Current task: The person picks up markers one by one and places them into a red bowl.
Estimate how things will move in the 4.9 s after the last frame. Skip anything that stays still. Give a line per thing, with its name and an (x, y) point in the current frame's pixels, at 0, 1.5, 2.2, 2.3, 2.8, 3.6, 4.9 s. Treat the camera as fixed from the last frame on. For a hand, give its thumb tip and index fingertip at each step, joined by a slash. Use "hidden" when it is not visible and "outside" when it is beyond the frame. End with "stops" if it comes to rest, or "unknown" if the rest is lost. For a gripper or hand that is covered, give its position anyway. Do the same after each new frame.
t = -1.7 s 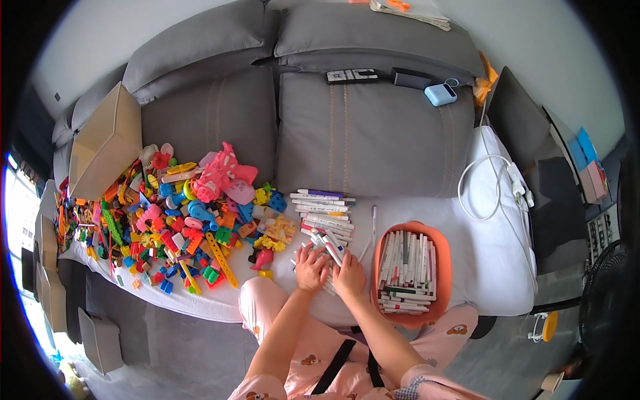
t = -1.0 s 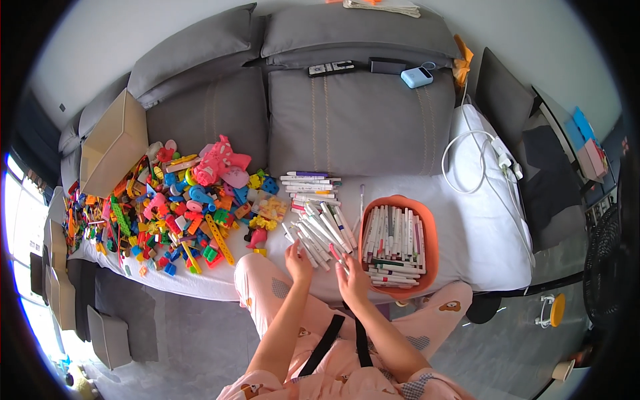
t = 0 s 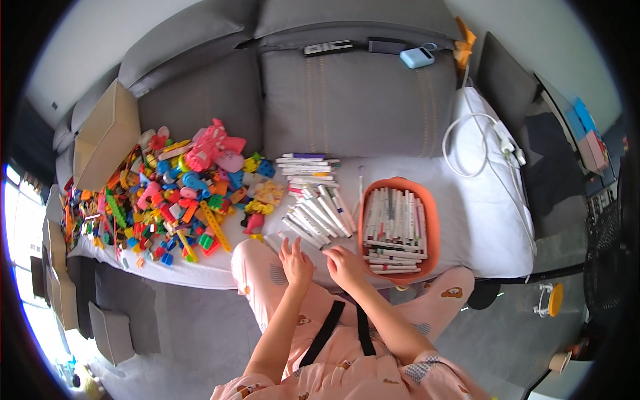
white marker with printed barrel: hidden (310, 239) (346, 256) (378, 255) (392, 269) hidden hidden
white marker: hidden hidden (303, 211) (332, 204) (399, 248) hidden hidden
left hand: (302, 253)/(301, 239) (309, 242)/(306, 234) (315, 233)/(312, 221) (334, 227)/(336, 217) (379, 256)/(390, 244) (308, 248)/(302, 238) (312, 246)/(301, 241)
right hand: (331, 260)/(326, 252) (330, 253)/(326, 242) (371, 264)/(372, 256) (396, 267)/(397, 260) (408, 269)/(405, 263) (323, 252)/(327, 251) (319, 262)/(324, 251)

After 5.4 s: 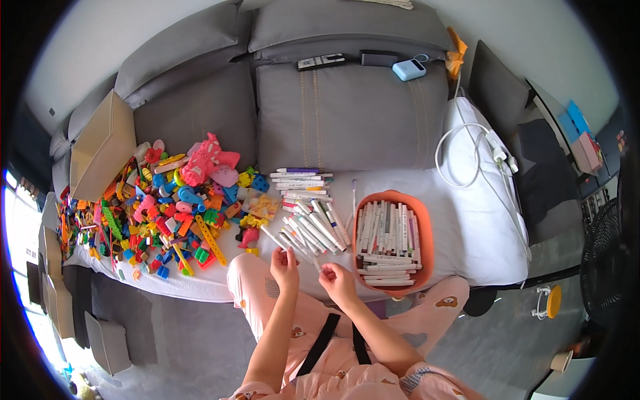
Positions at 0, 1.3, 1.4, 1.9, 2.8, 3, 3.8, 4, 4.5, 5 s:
white marker with gray label: hidden (317, 244) (320, 244) (379, 230) hidden hidden hidden hidden hidden hidden
thick white marker: hidden hidden hidden hidden (324, 236) (327, 240) (416, 232) stops
white marker: hidden hidden hidden hidden (280, 245) (283, 241) (393, 222) hidden hidden hidden
thick white marker: hidden hidden hidden hidden hidden hidden hidden hidden (324, 233) (357, 232)
white marker: hidden hidden hidden hidden hidden hidden hidden hidden (287, 246) (327, 227)
left hand: (291, 248)/(289, 247) (305, 259)/(294, 252) (307, 260)/(296, 255) (359, 245)/(356, 237) (296, 258)/(293, 254) (292, 258)/(293, 255) (392, 241)/(389, 230) (368, 244)/(369, 236) (303, 260)/(291, 245) (338, 247)/(331, 229)
right hand: (321, 274)/(324, 267) (319, 267)/(326, 263) (318, 267)/(327, 264) (380, 256)/(378, 259) (325, 267)/(327, 260) (327, 263)/(331, 258) (411, 246)/(419, 242) (393, 251)/(398, 242) (328, 254)/(331, 246) (355, 253)/(362, 247)

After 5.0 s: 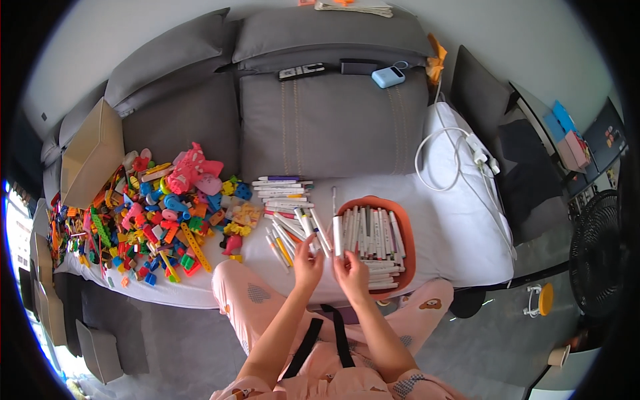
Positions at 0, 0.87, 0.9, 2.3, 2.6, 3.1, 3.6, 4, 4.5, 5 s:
thick white marker: (338, 237) (395, 236) (395, 236) (395, 236) (395, 236) (395, 236) (395, 236) (395, 236) (395, 236) hidden
white marker with blue band: hidden hidden hidden (286, 242) (291, 252) (350, 234) hidden hidden hidden hidden
slim white marker: hidden hidden hidden (277, 244) (279, 250) (324, 224) hidden hidden hidden hidden
yellow marker: (283, 251) (283, 251) (283, 251) (283, 251) (283, 251) (283, 251) (283, 251) (272, 253) (290, 236) (374, 236)
thick white marker: hidden hidden hidden hidden hidden hidden (308, 227) (305, 226) (322, 236) (389, 229)
left hand: (320, 252)/(314, 235) (288, 262)/(281, 250) (288, 262)/(281, 249) (291, 263)/(284, 250) (290, 265)/(279, 249) (329, 246)/(325, 234) (304, 255)/(302, 247) (285, 262)/(279, 252) (303, 252)/(298, 239) (355, 244)/(355, 229)
right hand: (337, 258)/(344, 252) (301, 266)/(300, 253) (300, 266)/(300, 252) (304, 272)/(303, 263) (296, 274)/(301, 267) (348, 259)/(350, 262) (324, 262)/(323, 259) (310, 252)/(315, 240) (326, 261)/(332, 257) (374, 257)/(378, 248)

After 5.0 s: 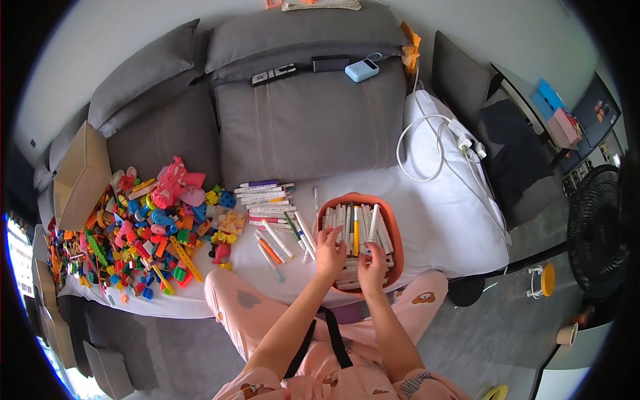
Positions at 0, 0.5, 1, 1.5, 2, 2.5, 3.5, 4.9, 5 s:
white marker: hidden (304, 229) (291, 244) (378, 230) hidden hidden hidden hidden hidden
slim white marker: (270, 260) (264, 253) (264, 246) (356, 223) hidden hidden hidden hidden hidden
orange marker: (269, 250) (269, 250) (269, 250) (269, 250) (264, 245) (262, 255) (331, 230) stops
white marker with dark blue band: hidden (290, 242) (290, 242) (290, 242) (290, 242) (297, 252) (347, 228) stops
left hand: (340, 242)/(339, 227) (280, 265)/(273, 254) (278, 262)/(272, 250) (363, 240)/(360, 224) (280, 256)/(273, 248) (282, 264)/(278, 261) (284, 251)/(275, 239) (293, 253)/(290, 244) (285, 255)/(279, 247)
right hand: (361, 254)/(364, 244) (304, 255)/(306, 240) (302, 268)/(300, 262) (383, 255)/(383, 245) (296, 267)/(294, 257) (303, 271)/(302, 267) (296, 269)/(292, 259) (308, 259)/(303, 250) (294, 260)/(290, 251)

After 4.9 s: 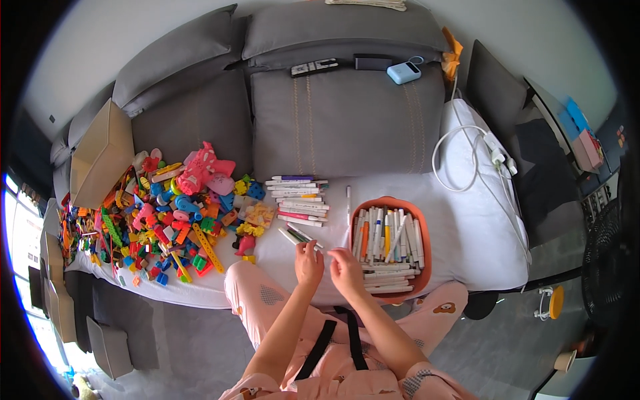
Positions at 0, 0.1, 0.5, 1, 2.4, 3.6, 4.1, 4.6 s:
white marker: (290, 237) (289, 237) (289, 244) (311, 236) hidden hidden hidden hidden
white marker with red tip: (304, 236) (304, 236) (306, 243) (337, 239) hidden hidden hidden hidden
thin pen with lilac cap: (348, 203) (348, 203) (348, 203) (348, 203) (348, 205) (395, 219) hidden hidden
bunch of markers: (298, 200) (298, 200) (298, 200) (298, 200) (298, 200) (298, 200) (305, 206) (302, 216)
left hand: (320, 252)/(317, 243) (310, 253)/(305, 245) (304, 266)/(300, 258) (327, 257)/(323, 248) (315, 253)/(315, 245) (312, 236)/(309, 222) (302, 194)/(293, 185) (304, 219)/(299, 207)
right hand: (336, 260)/(332, 251) (321, 260)/(317, 250) (314, 261)/(319, 255) (335, 262)/(343, 262) (338, 232)/(343, 220) (332, 239)/(330, 228) (306, 191)/(308, 183) (304, 207)/(310, 191)

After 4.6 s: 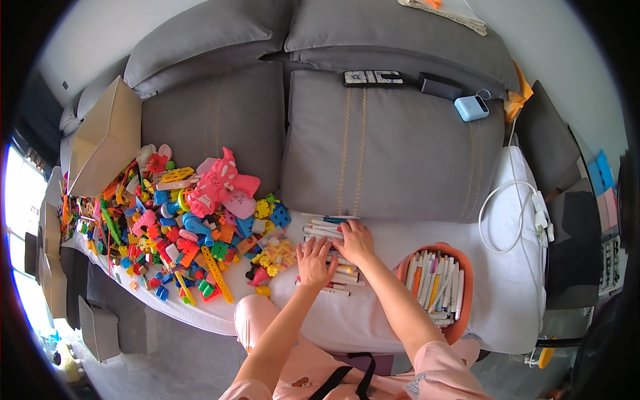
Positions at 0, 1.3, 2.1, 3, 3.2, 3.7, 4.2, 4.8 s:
bunch of markers: (331, 253) (332, 281) (348, 278) stops
white marker with orange tip: hidden hidden (380, 286) (453, 278) (436, 293) stops
white marker: hidden hidden (311, 272) (448, 277) hidden hidden hidden hidden
white marker with pink end: hidden hidden hidden (323, 302) (323, 302) (323, 302) (319, 290) (375, 294)
white marker with printed barrel: hidden hidden (353, 307) (353, 307) (353, 307) (353, 307) (350, 297) (400, 330)
left hand: (333, 256)/(329, 242) (336, 289)/(321, 274) (318, 290)/(311, 279) (439, 295)/(441, 279) (408, 298)/(417, 283) (382, 317)/(387, 300) (322, 308)/(321, 295) (364, 312)/(361, 298)
right hand: (333, 240)/(343, 221) (339, 275)/(353, 262) (374, 301)/(379, 298) (448, 294)/(457, 282) (434, 309)/(440, 299) (409, 325)/(409, 316) (341, 321)/(346, 310) (417, 346)/(420, 339)

